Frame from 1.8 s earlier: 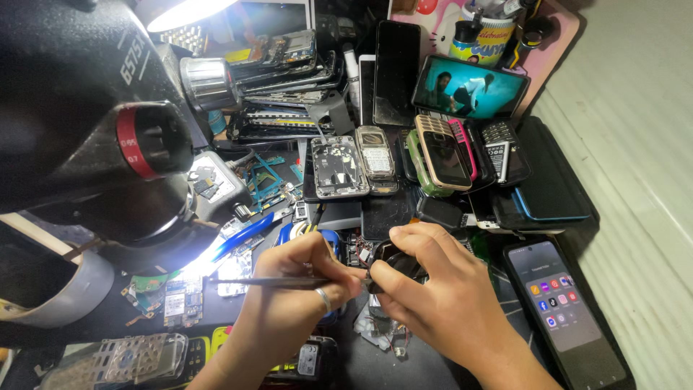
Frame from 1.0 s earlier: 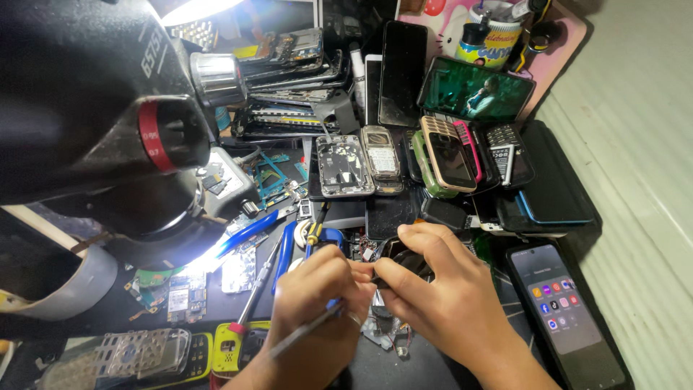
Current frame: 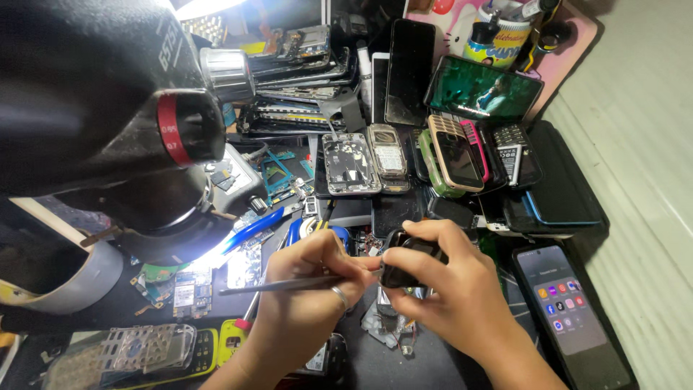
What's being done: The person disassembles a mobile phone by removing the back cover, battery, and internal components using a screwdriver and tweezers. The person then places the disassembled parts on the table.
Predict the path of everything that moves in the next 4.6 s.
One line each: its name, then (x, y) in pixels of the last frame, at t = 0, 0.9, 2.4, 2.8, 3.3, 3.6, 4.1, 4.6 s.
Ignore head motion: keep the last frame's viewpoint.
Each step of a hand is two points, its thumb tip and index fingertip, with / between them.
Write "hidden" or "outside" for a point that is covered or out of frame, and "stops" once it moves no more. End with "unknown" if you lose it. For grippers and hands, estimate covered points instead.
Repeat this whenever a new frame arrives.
thin metal pry tool: (292, 285) (325, 290) (296, 325) (376, 297) (347, 274) (330, 261) (305, 241) (295, 325)
black phone rear chassis: (412, 263) (415, 264) (463, 227) (431, 252) (410, 254) (404, 256) (372, 239) (349, 222)
black phone front cover: (392, 258) (396, 261) (472, 245) (457, 278) (447, 271) (441, 270) (455, 248) (478, 228)
left hand: (365, 279)/(347, 284) (378, 289)/(360, 294) (372, 272)/(393, 278) (384, 271)/(393, 246) (422, 300)/(396, 228) (415, 298)/(390, 230) (369, 245)/(365, 212) (333, 230)/(320, 201)
right hand: (390, 288)/(392, 251) (396, 297)/(395, 271) (479, 226)/(506, 203) (464, 238)/(461, 213) (443, 251)/(453, 226) (439, 247)/(449, 225) (463, 219)/(465, 213) (513, 231)/(523, 212)

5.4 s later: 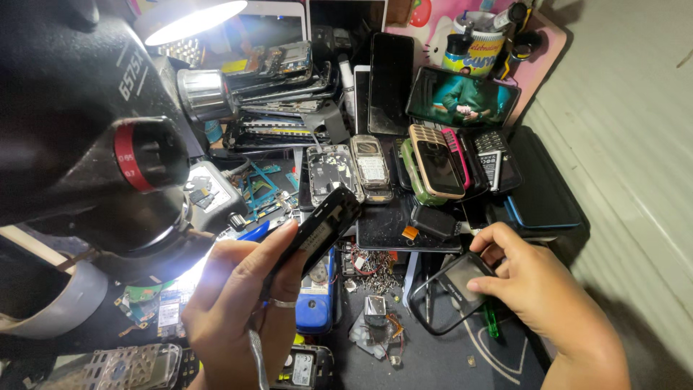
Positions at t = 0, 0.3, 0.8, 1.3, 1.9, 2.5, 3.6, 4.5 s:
thin metal pry tool: (257, 352) (250, 352) hidden hidden hidden (246, 358) (314, 255) (304, 255)
black phone rear chassis: (314, 238) (318, 240) (248, 269) (130, 348) (200, 352) (293, 248) (348, 260) (361, 271)
black phone front cover: (453, 294) (456, 293) (454, 279) (250, 341) (158, 354) (155, 367) stops
left hand: (303, 253)/(283, 224) (300, 255)/(282, 224) (223, 312)/(185, 290) (120, 385)/(110, 360) outside/(144, 387) (273, 259)/(260, 231) (325, 259)/(322, 235) (344, 276)/(354, 276)
right hand: (465, 280)/(475, 252) (471, 287)/(474, 255) (473, 291)/(479, 273) (293, 352)/(269, 329) outside/(193, 372) (357, 270)/(353, 241) (394, 258)/(385, 227) (401, 254)/(409, 224)

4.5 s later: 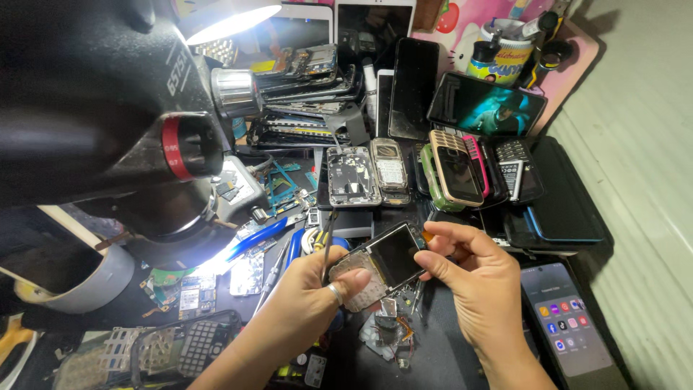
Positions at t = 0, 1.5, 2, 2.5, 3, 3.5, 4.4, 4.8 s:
thin metal pry tool: (327, 251) (348, 259) (352, 258) (346, 256) (345, 256) (342, 255) (297, 270) (327, 272)
black phone rear chassis: (381, 271) (391, 285) (393, 283) (391, 281) (391, 282) (390, 274) (433, 266) (433, 268)
phone circuit board with screen and keypad: (378, 268) (388, 281) (391, 280) (389, 278) (389, 279) (388, 271) (433, 265) (433, 266)
left hand: (365, 275)/(375, 276) (373, 285)/(375, 284) (373, 283)/(373, 283) (367, 282)/(373, 281) (367, 279)/(369, 281) (365, 274)/(368, 277) (325, 270)/(357, 283) (358, 271)/(357, 261)
right hand: (422, 258)/(431, 228) (438, 247)/(433, 246) (448, 239)/(433, 237) (432, 257)/(429, 237) (431, 257)/(427, 235) (464, 245)/(427, 244) (471, 228)/(416, 215) (467, 226)/(411, 224)

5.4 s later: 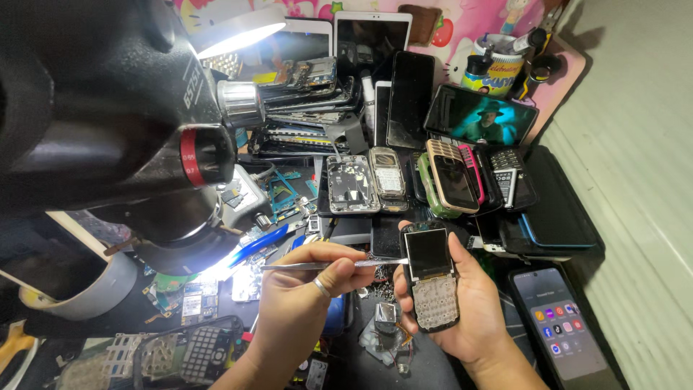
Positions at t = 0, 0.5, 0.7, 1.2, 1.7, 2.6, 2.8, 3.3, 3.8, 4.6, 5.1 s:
thin metal pry tool: (330, 265) (329, 273) (331, 282) (328, 283) (242, 231) (367, 360) (392, 385) stops
black phone rear chassis: (431, 277) (426, 282) (427, 285) (425, 288) (440, 268) (481, 246) (478, 248) (433, 277) (436, 278) (433, 285) (432, 285)
phone circuit board with screen and keypad: (431, 276) (426, 281) (427, 284) (425, 287) (440, 268) (481, 246) (478, 248) (433, 277) (436, 278) (433, 285) (432, 285)
yellow and black screwdriver: (326, 237) (326, 237) (326, 237) (326, 237) (326, 237) (326, 237) (326, 237) (329, 227) (362, 255) (375, 259) (375, 260)
left hand: (346, 262)/(354, 259) (355, 270)/(360, 262) (364, 286)/(369, 276) (361, 282)/(365, 269) (288, 256)/(303, 247) outside/(417, 389) (405, 367)/(397, 368) (326, 252)/(333, 234) (339, 286)/(338, 272) (356, 300)/(354, 281) (353, 282)/(353, 273)
right hand: (459, 236)/(405, 228) (455, 237)/(398, 229) (453, 239)/(398, 232) (455, 242)/(394, 237) (487, 229)/(412, 224) (541, 215)/(466, 200) (538, 214)/(463, 200) (468, 229)/(412, 224) (475, 228)/(411, 226) (466, 229)/(404, 237) (467, 230)/(403, 238)

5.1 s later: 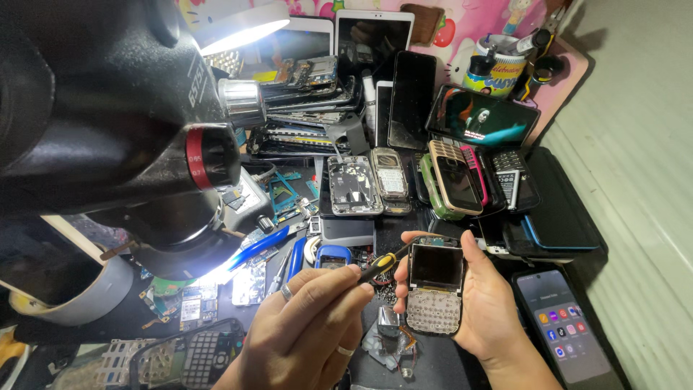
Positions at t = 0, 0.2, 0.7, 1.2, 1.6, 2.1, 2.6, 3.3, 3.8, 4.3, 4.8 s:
thin metal pry tool: (397, 389) (397, 389) (397, 389) (397, 389) (397, 389) (397, 389) (397, 389) (397, 389) (391, 383) (386, 377) (380, 370)
black phone rear chassis: (435, 287) (435, 286) (433, 288) (429, 291) (429, 294) (431, 291) (425, 293) (438, 278) (445, 279) (453, 268) (460, 269)
phone circuit board with screen and keypad: (435, 287) (435, 286) (433, 288) (429, 291) (429, 294) (431, 291) (425, 293) (438, 278) (445, 279) (453, 268) (460, 267)
yellow and black screwdriver: (381, 263) (383, 264) (383, 265) (380, 267) (362, 261) (332, 243) (341, 231) (357, 260) stops
left hand: (357, 285)/(357, 276) (355, 294)/(357, 284) (361, 288)/(364, 276) (358, 307)/(374, 277) (356, 286)/(349, 277) (330, 265)/(326, 265) (358, 263)/(339, 257) (373, 288)/(369, 291) outside outside (420, 339)/(423, 337)
right hand: (470, 231)/(405, 239) (473, 231)/(406, 238) (471, 232)/(402, 241) (462, 232)/(395, 245) (459, 232)/(397, 247) (459, 234)/(409, 249) (457, 235)/(402, 251) (473, 227)/(419, 236) (481, 227)/(424, 222) (509, 225)/(447, 204) (518, 226)/(453, 208)

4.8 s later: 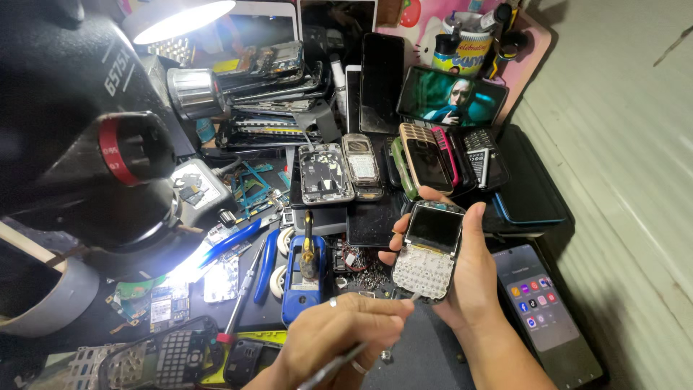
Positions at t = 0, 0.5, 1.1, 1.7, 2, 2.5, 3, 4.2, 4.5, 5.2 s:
thin metal pry tool: (344, 360) (386, 338) (427, 316) (418, 344) (413, 359) (396, 370) (267, 254) (234, 351) hidden hidden
black phone rear chassis: (430, 252) (434, 254) (433, 256) (422, 267) (415, 268) (410, 278) (414, 271) (424, 264) (418, 268) hidden
phone circuit board with screen and keypad: (430, 250) (434, 252) (433, 252) (420, 263) (411, 264) (394, 266) (350, 233) (325, 223) (301, 242) (243, 310)
left hand: (386, 325)/(389, 323) (400, 358)/(407, 347) (421, 362)/(425, 341) (395, 348)/(404, 333) (391, 328)/(390, 293) (370, 326)/(374, 293) (320, 255)/(321, 248) (289, 264)/(268, 254) (243, 293)/(222, 286) (178, 368)/(112, 375)
right hand: (483, 206)/(421, 191) (485, 207)/(422, 193) (477, 215)/(424, 201) (471, 221)/(420, 206) (462, 221)/(410, 208) (445, 223)/(397, 216) (457, 214)/(396, 207) (461, 209)/(402, 202) (437, 220)/(389, 203) outside/(174, 351)

